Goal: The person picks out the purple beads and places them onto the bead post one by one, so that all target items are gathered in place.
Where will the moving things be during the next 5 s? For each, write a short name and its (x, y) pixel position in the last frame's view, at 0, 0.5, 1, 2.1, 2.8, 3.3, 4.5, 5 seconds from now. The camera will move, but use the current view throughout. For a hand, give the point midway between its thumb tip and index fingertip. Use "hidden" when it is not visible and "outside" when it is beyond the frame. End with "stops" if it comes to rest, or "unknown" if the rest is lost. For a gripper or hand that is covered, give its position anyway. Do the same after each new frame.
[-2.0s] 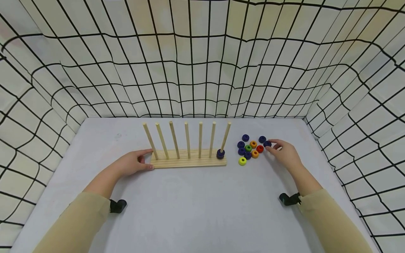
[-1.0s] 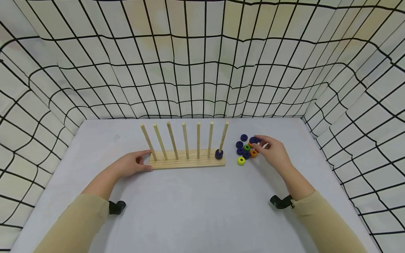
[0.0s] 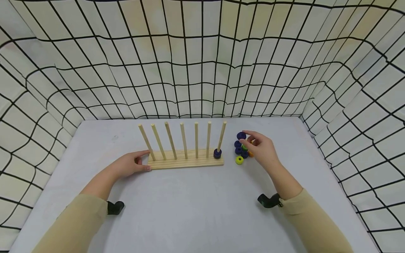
purple bead: (241, 136) (239, 132) (236, 127) (229, 121) (225, 122) (224, 123) (223, 128) (223, 130)
right hand: (232, 136) (231, 132) (228, 128) (221, 121) (217, 122) (216, 122) (215, 127) (215, 129)

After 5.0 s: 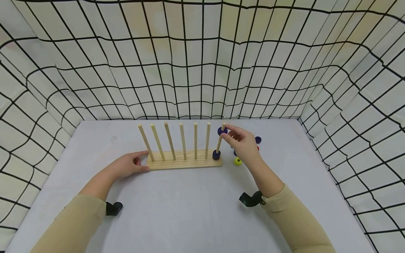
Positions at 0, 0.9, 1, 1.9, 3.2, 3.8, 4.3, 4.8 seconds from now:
purple bead: (222, 131) (222, 135) (222, 136) (220, 140) (217, 150) stops
right hand: (215, 130) (214, 135) (214, 135) (212, 140) (210, 148) (210, 150) (211, 150) (221, 148)

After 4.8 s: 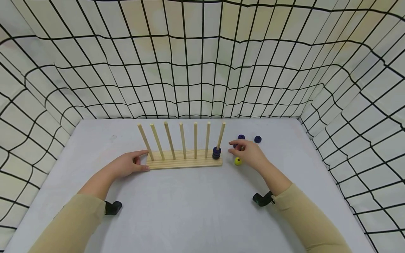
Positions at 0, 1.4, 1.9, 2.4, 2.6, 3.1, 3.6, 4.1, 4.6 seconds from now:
purple bead: hidden (243, 155) (243, 155) (243, 155) (244, 155) (244, 153) (243, 147) (240, 144) (235, 141)
right hand: (221, 148) (238, 156) (237, 156) (236, 155) (236, 156) (237, 153) (234, 148) (231, 145) (227, 142)

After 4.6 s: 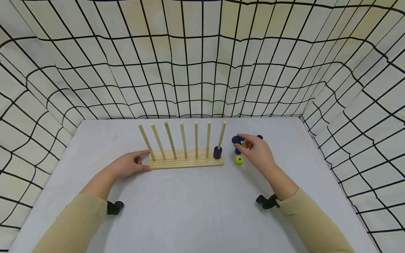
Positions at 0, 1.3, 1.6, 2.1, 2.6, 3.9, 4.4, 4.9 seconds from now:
purple bead: (236, 140) (234, 131) (233, 129) (232, 125) (229, 123) (225, 122) (224, 123) (224, 126)
right hand: (228, 141) (225, 132) (224, 130) (223, 126) (221, 123) (216, 122) stops

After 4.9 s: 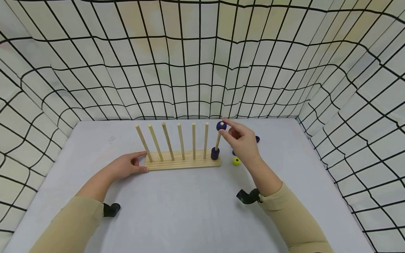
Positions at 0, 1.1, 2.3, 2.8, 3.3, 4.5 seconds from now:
purple bead: (221, 126) (220, 129) (220, 133) (219, 136) (218, 139) (215, 148)
right hand: (213, 126) (213, 130) (212, 134) (211, 136) (210, 140) (208, 148)

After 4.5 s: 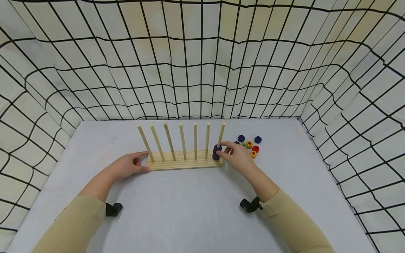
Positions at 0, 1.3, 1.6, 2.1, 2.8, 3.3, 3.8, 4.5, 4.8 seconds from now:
right hand: (210, 148) (223, 144) (230, 142) (245, 139) (252, 139) (250, 139) (249, 139) (252, 138) (253, 136)

